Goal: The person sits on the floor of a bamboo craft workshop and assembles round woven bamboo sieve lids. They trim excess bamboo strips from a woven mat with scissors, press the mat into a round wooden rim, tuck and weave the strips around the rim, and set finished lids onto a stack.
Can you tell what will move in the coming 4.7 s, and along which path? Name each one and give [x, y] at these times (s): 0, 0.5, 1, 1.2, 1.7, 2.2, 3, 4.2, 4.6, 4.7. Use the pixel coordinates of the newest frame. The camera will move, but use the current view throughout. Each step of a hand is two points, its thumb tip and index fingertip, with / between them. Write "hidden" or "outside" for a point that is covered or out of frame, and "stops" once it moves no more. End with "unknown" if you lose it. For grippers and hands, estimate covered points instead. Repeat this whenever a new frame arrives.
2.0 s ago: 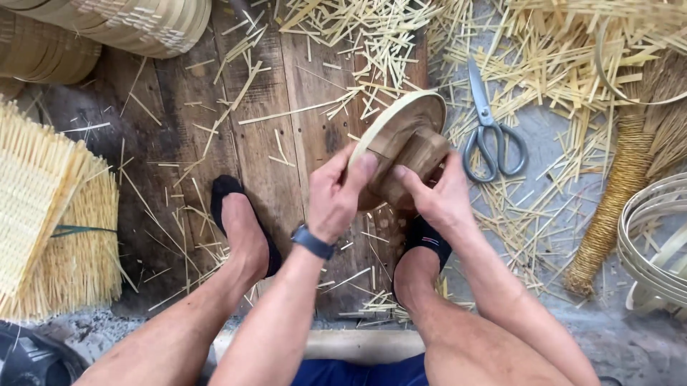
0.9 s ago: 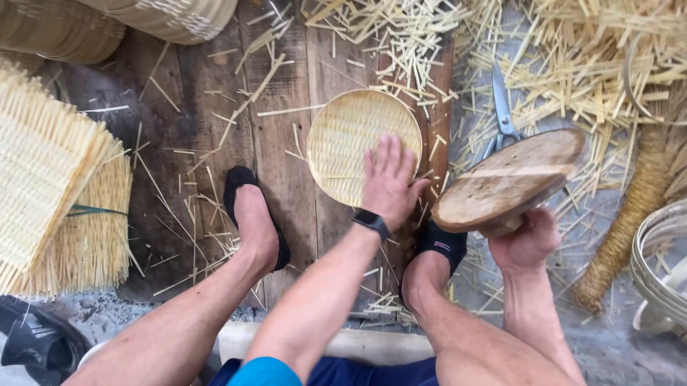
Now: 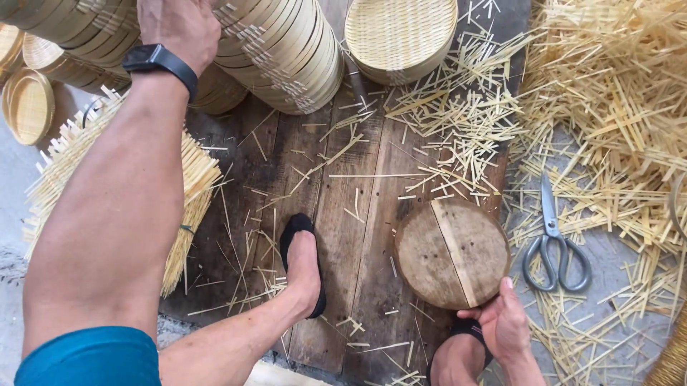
round wooden mold with handle: [452, 253] [454, 257] [436, 219] [436, 219] [436, 219] hidden hidden hidden hidden hidden
square woven bamboo mat: [86, 172] [86, 172] [123, 161] [124, 163] [124, 163] [425, 223] [422, 221] [462, 227] stops
thin bamboo rim hoop: [683, 229] [683, 229] [683, 229] [683, 229] [683, 229] [683, 229] [683, 229] [569, 280] [531, 241] [523, 233]
left hand: outside/[197, 2] [212, 20]/[202, 12] [158, 207]/[138, 178] [154, 214]/[131, 188] [116, 190]/[113, 188] [393, 273]/[408, 262] [382, 214]/[380, 204] [508, 202]/[493, 231] [449, 183]/[451, 210] [440, 179]/[442, 205]
right hand: [508, 279]/[478, 269] [501, 281]/[476, 278] [473, 259]/[458, 258] [473, 257]/[457, 258] [477, 263]/[464, 261] [531, 257]/[497, 244] [547, 249]/[563, 244] outside [677, 253]/[642, 282] [659, 241]/[632, 270]

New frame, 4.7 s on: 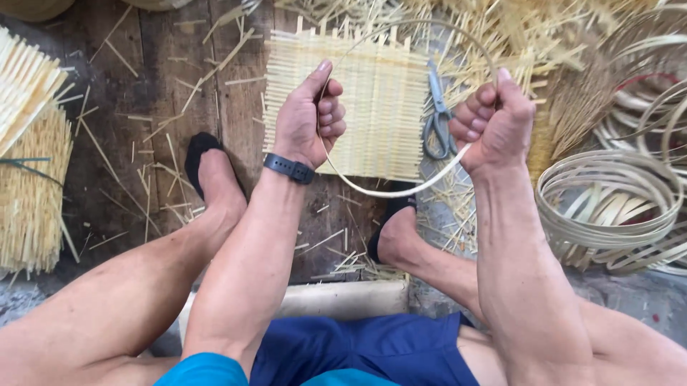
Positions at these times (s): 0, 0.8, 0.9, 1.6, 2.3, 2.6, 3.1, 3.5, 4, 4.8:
square woven bamboo mat: [349, 104] [349, 104] [349, 104] [349, 104] [343, 86] [348, 74] [349, 104] [361, 109] [366, 129] [358, 116]
thin bamboo rim hoop: [408, 108] [345, 127] [343, 129] [350, 133] [351, 129] [349, 126] [347, 146] [351, 134] [346, 144] [335, 147]
large gray metal scissors: [440, 112] [440, 112] [440, 112] [440, 112] [440, 112] [440, 112] [440, 112] [440, 112] [440, 112] [423, 137]
left hand: [322, 62]/[331, 90] [292, 113]/[292, 102] [292, 111]/[292, 103] [295, 120]/[293, 117] [340, 77]/[339, 64] [341, 67]/[342, 61] [343, 70]/[334, 88] [362, 81]/[346, 77] [333, 169]/[348, 155] [347, 172]/[358, 110]
right hand: [503, 72]/[490, 103] [396, 123]/[402, 118] [396, 124]/[402, 120] [401, 128]/[407, 124] [313, 182]/[318, 130] [324, 161]/[321, 115] [368, 82]/[364, 87] [487, 94]/[482, 108] [496, 192]/[493, 195] [416, 184]/[422, 170]

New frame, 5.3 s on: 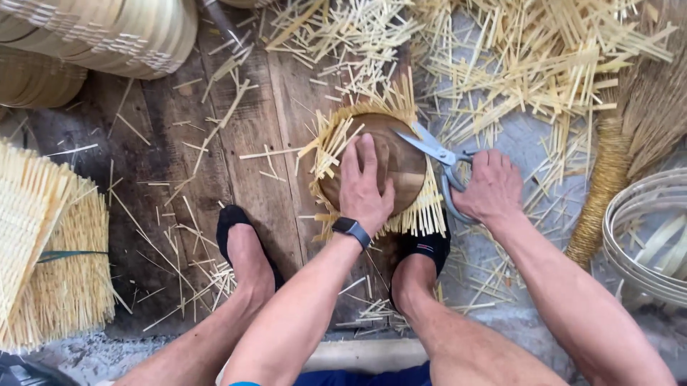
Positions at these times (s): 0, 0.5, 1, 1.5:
large gray metal scissors: [449, 160] [458, 150] [446, 141] [430, 134]
left hand: [388, 180]/[364, 135] [381, 187]/[380, 137] [375, 190]/[386, 137] [399, 194]/[396, 156]
right hand: [450, 181]/[479, 169] [483, 153]/[494, 154] [457, 152]/[484, 141] [456, 146]/[475, 141]

